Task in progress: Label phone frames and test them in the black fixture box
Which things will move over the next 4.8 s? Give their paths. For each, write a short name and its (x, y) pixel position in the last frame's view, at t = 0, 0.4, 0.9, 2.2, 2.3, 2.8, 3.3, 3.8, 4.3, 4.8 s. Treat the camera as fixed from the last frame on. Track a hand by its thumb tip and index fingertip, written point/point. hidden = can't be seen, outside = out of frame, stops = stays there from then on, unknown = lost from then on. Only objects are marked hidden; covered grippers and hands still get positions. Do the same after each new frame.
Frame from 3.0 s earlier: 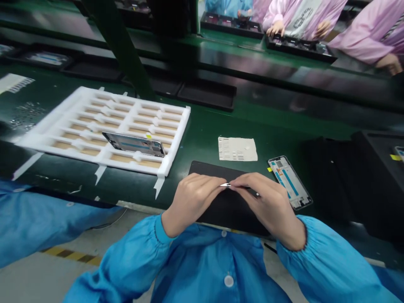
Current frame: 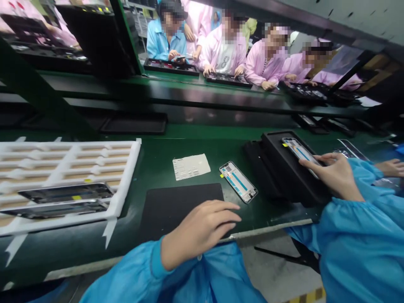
phone frame with yellow tab: (293, 159) (238, 177) (189, 198) (190, 207) (189, 207) (185, 199) (187, 199) (190, 199) (190, 200) (181, 195)
shallow black tray: (298, 162) (298, 162) (233, 122) (173, 127) stops
left hand: (233, 224)/(243, 220) (237, 175)/(236, 166) (192, 186)/(193, 187) (193, 194)/(192, 195) (193, 194)/(192, 195) (189, 194)/(188, 197) (192, 203)/(194, 199) (187, 202)/(192, 197) (191, 201)/(195, 198) (189, 182)/(192, 182)

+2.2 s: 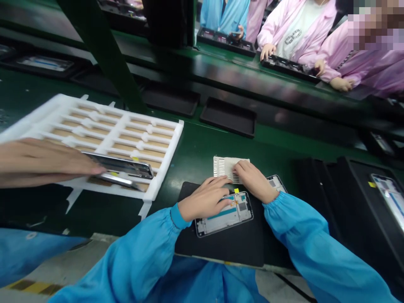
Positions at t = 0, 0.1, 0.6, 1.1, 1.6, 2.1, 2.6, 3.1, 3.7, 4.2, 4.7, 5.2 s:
phone frame with yellow tab: (224, 214) (225, 215) (234, 215) (246, 223) (246, 221) (246, 222) (223, 202) (219, 199) (237, 216) (224, 223) (217, 221) (219, 223)
left hand: (232, 202)/(228, 202) (231, 202)/(228, 202) (236, 207)/(231, 208) (241, 222)/(244, 218) (233, 216)/(239, 213) (239, 219)/(242, 215) (230, 187)/(234, 188) (227, 186)/(230, 186) (228, 209)/(233, 205) (221, 219)/(226, 216) (218, 222)/(225, 217) (219, 222)/(225, 220)
right hand: (237, 173)/(236, 176) (239, 168)/(239, 171) (265, 187)/(263, 186) (250, 221)/(248, 216) (255, 222)/(254, 223) (255, 226)/(244, 218) (235, 169)/(232, 172) (231, 168)/(231, 171) (252, 209)/(250, 206) (236, 217)/(233, 219) (232, 222)/(225, 218) (231, 221)/(228, 217)

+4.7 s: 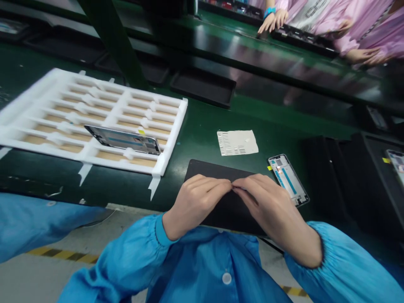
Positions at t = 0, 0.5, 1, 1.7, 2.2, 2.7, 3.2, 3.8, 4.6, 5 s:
phone frame with yellow tab: (226, 184) (228, 186) (230, 185) (228, 187) (216, 196) (105, 160) (134, 155) hidden hidden hidden
phone frame with yellow tab: (397, 166) (397, 166) (397, 166) (397, 166) (397, 166) (397, 166) (397, 166) outside (238, 174) (235, 182)
shallow black tray: (385, 177) (385, 177) (385, 177) (385, 177) (385, 177) (385, 177) (385, 177) (385, 177) (276, 88) (234, 88)
left hand: (226, 191)/(232, 186) (226, 191)/(233, 189) (224, 190)/(231, 188) (222, 191)/(231, 188) (207, 192)/(218, 190) (96, 156)/(103, 153) (190, 195)/(206, 184) (391, 232)/(368, 195) (244, 164)/(244, 162) (238, 171)/(233, 170)
right hand: (239, 191)/(232, 187) (238, 190)/(236, 185) (240, 192)/(233, 189) (241, 197)/(234, 183) (264, 197)/(268, 176) unknown

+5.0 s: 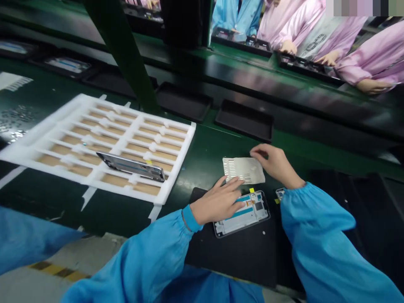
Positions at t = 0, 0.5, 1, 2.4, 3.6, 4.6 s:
phone frame with yellow tab: (241, 215) (239, 214) (239, 212) (247, 231) (232, 213) (238, 239)
white label sheet: (243, 170) (243, 171) (247, 171) (266, 185) (243, 168) (243, 172)
left hand: (245, 207)/(239, 202) (246, 205)/(240, 204) (248, 209)/(239, 208) (259, 243)/(261, 239) (242, 199)/(245, 200) (237, 245)/(244, 241)
right hand: (252, 153)/(248, 154) (248, 174)/(246, 179) (270, 164)/(268, 167) (282, 248)/(278, 249) (249, 170)/(249, 173) (254, 247)/(251, 244)

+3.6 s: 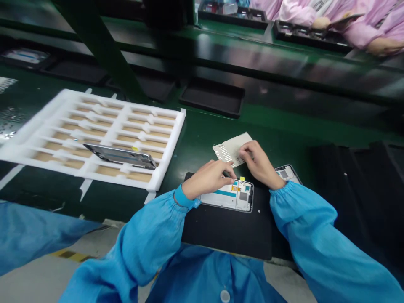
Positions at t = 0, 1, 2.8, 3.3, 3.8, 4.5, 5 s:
phone frame with yellow tab: (226, 194) (227, 217) (116, 180) (118, 176) (112, 168) stops
phone frame with yellow tab: outside outside hidden hidden outside (353, 202) (253, 197)
left hand: (234, 180)/(237, 181) (225, 221)/(232, 217) (96, 187)/(105, 179) (103, 175)/(111, 169) unknown
right hand: (241, 151)/(241, 154) (241, 222)/(237, 219) unknown

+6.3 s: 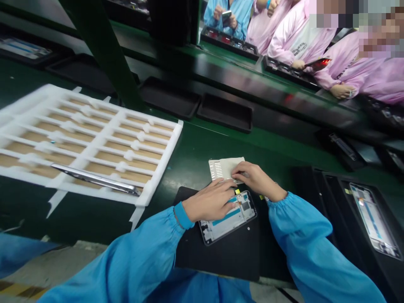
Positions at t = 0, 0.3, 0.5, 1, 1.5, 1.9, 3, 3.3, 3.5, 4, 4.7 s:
phone frame with yellow tab: (227, 218) (227, 218) (227, 219) (233, 224) (243, 238) (247, 230) (222, 211) (218, 210) (218, 211) (219, 215) (225, 235)
white label sheet: (227, 171) (230, 172) (230, 171) (234, 171) (234, 173) (234, 173) (234, 173) (232, 172) (232, 172) (236, 174) (241, 183)
left hand: (239, 206)/(237, 200) (238, 206)/(236, 200) (238, 207)/(237, 200) (245, 218)/(241, 211) (248, 242)/(254, 228) (247, 234)/(250, 231) (233, 199)/(233, 199) (230, 196)/(229, 198) (227, 195)/(228, 197) (228, 200)/(229, 201) (225, 237)/(228, 232)
right hand: (234, 171)/(233, 175) (236, 178)/(234, 182) (237, 176)/(237, 180) (271, 187)/(269, 188) (260, 240)/(266, 241) (265, 236)/(270, 233) (247, 182)/(245, 182) (232, 177)/(229, 181) (233, 181)/(232, 184) (252, 175)/(254, 176) (241, 235)/(235, 233)

